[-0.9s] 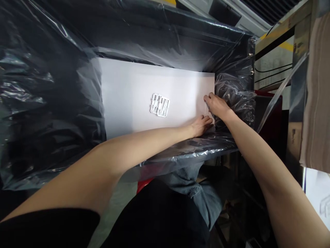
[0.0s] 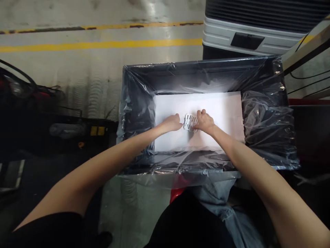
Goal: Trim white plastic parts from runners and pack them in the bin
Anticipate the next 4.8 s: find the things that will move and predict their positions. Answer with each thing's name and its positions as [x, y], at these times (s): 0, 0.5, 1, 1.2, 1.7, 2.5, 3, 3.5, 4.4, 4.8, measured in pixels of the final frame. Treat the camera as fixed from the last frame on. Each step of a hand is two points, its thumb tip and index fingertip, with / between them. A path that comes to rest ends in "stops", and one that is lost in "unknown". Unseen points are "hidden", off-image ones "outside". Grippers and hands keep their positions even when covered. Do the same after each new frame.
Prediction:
white plastic frame part: [194, 122] [219, 110] [224, 106] [238, 103] stops
white plastic frame part: [187, 122] [193, 123] [190, 120] [197, 110] [231, 96] [228, 101] [229, 98] [231, 99] stops
left hand: [181, 124]/[178, 121] [193, 127]/[189, 121] [192, 126]/[188, 116] [201, 114]/[197, 106] [229, 100]/[231, 97] [225, 107]/[229, 104] [226, 103]/[230, 101] [230, 110]/[232, 101] [231, 111]/[235, 105] [232, 113]/[235, 107]
right hand: [193, 128]/[195, 116] [219, 116]/[223, 114] [217, 112]/[220, 105] [224, 110]/[228, 105] [238, 141]/[231, 137] [245, 144]/[239, 141] stops

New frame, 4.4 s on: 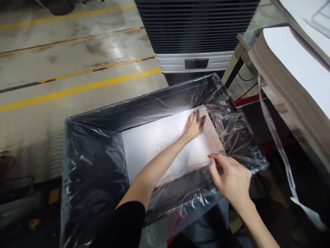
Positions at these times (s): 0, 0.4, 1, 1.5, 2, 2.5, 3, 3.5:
white plastic frame part: [162, 147] [162, 147] [162, 147] [162, 147] [162, 147] [162, 147] [164, 147] [193, 150]
left hand: [202, 123]/[204, 116] [204, 125]/[205, 118] [211, 143]/[215, 136] [214, 149]/[217, 140] [214, 147]/[215, 137] [210, 137]/[210, 124] [168, 153]/[160, 142] [193, 146]/[199, 144]
right hand: [214, 159]/[209, 158] [214, 159]/[210, 158] [215, 166]/[208, 165] [212, 178]/[207, 175] [211, 177]/[207, 174] stops

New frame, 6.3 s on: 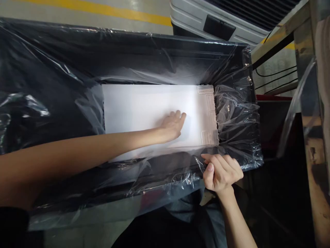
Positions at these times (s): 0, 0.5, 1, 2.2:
white plastic frame part: [179, 123] [188, 122] [204, 121] [213, 118]
left hand: [180, 131]/[185, 120] [184, 123]/[188, 114] [197, 130]/[204, 127] [199, 147]/[208, 148]

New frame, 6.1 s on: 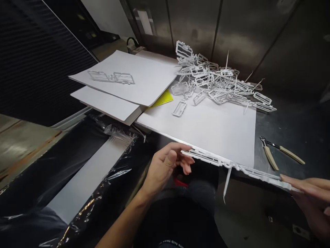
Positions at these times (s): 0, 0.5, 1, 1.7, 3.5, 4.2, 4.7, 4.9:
white plastic frame part: [202, 156] [189, 153] [197, 172] [194, 184] hidden [189, 136] [187, 135] [195, 140]
white plastic frame part: [266, 177] [250, 168] [253, 168] [253, 177] hidden [219, 124] [219, 122] [237, 125]
white plastic runner: [230, 167] [218, 159] [223, 169] [222, 181] hidden [203, 130] [202, 128] [215, 132]
cutters with beige handles: [276, 151] [276, 151] [276, 151] [276, 151] [273, 153] [268, 145] [251, 157] [243, 163]
left hand: [180, 152]/[190, 150] [182, 158]/[171, 149] [196, 188]/[200, 163] [193, 181]/[196, 200] unknown

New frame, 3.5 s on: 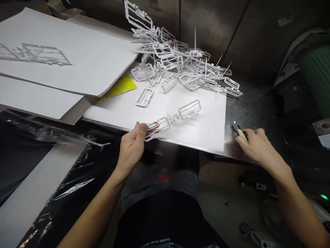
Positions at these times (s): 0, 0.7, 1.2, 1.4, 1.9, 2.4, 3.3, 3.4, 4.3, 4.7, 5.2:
white plastic frame part: hidden [156, 128] [151, 127] [159, 131] [172, 137] [174, 138] [175, 137] [175, 137] [156, 127] [153, 128] [153, 128]
white plastic frame part: hidden [190, 111] [188, 108] [205, 109] [221, 118] [222, 120] [217, 119] [216, 120] [197, 138] [188, 146] [180, 139]
white plastic runner: hidden [173, 119] [170, 118] [183, 120] [196, 127] [198, 128] [196, 127] [195, 128] [189, 112] [214, 134] [204, 130]
cutters with beige handles: [241, 133] [237, 126] [223, 139] [215, 146] [203, 143] [204, 143] [203, 140] [203, 140] [195, 119] [234, 134] [212, 142]
right hand: [237, 135]/[239, 132] [223, 130]/[230, 129] unknown

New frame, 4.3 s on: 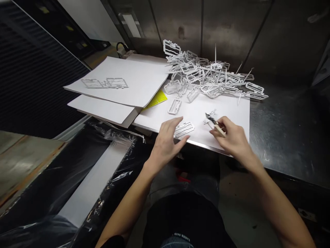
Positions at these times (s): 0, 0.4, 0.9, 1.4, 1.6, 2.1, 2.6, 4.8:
white plastic frame part: [219, 139] [211, 146] [204, 139] [206, 141] [205, 140] [195, 127] [189, 131] hidden
white plastic runner: [210, 117] [236, 136] [226, 131] [228, 133] [226, 132] [228, 119] [228, 119] hidden
cutters with beige handles: [216, 124] [258, 139] [234, 148] [233, 147] [232, 145] [242, 139] [234, 136] [251, 142]
left hand: [188, 135]/[184, 118] [215, 159]/[213, 137] [204, 147]/[206, 128] [204, 149]/[207, 130] [204, 147]/[205, 129] [196, 135]/[192, 120] [215, 142]/[219, 152] unknown
right hand: [212, 131]/[215, 129] [233, 142]/[246, 142] [229, 152]/[228, 157] [227, 151]/[226, 157] [226, 150]/[225, 154] [238, 134]/[231, 141] [236, 137]/[230, 145] unknown

